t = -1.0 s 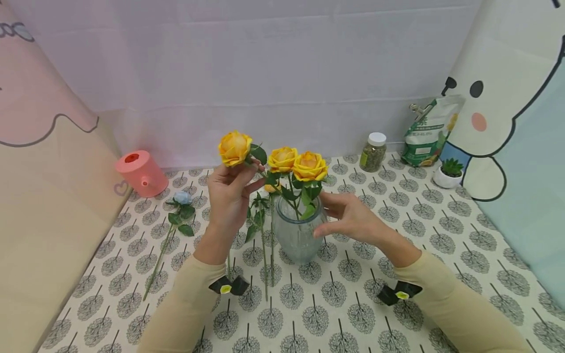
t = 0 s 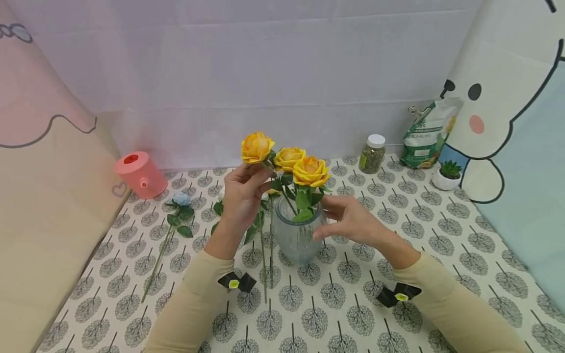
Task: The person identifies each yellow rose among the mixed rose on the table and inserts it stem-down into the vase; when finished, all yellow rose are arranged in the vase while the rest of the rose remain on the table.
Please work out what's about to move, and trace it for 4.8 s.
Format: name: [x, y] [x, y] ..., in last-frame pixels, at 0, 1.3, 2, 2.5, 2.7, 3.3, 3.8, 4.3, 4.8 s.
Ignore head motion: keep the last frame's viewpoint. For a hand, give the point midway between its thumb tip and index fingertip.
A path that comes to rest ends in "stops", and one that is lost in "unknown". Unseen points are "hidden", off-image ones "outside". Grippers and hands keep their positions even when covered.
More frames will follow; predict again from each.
yellow rose: [257, 149] [278, 161] stops
left hand: [267, 164] [276, 170] [278, 174] [277, 175] [273, 174] [271, 180] [273, 200] [272, 206] [273, 205]

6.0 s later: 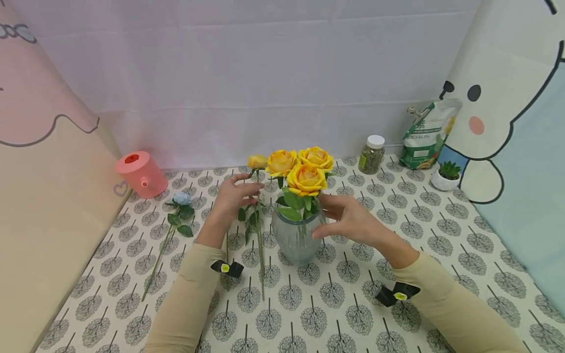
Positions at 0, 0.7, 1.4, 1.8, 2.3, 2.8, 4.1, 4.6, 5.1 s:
yellow rose: [257, 163] [240, 153] [231, 145] [203, 135] [172, 129] [102, 129] [160, 141] [197, 150] [225, 152]
left hand: [253, 179] [245, 173] [238, 160] [218, 153] [188, 144] [136, 141] [193, 155] [219, 159] [240, 164]

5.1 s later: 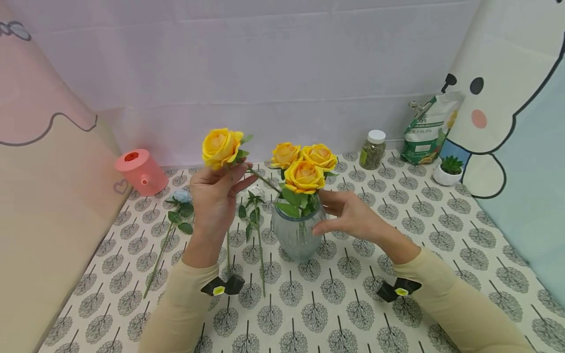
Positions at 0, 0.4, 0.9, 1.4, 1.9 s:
yellow rose: [222, 149] [237, 149] [250, 151] [269, 165] [267, 176]
left hand: [239, 162] [251, 166] [261, 171] [275, 177] [275, 185]

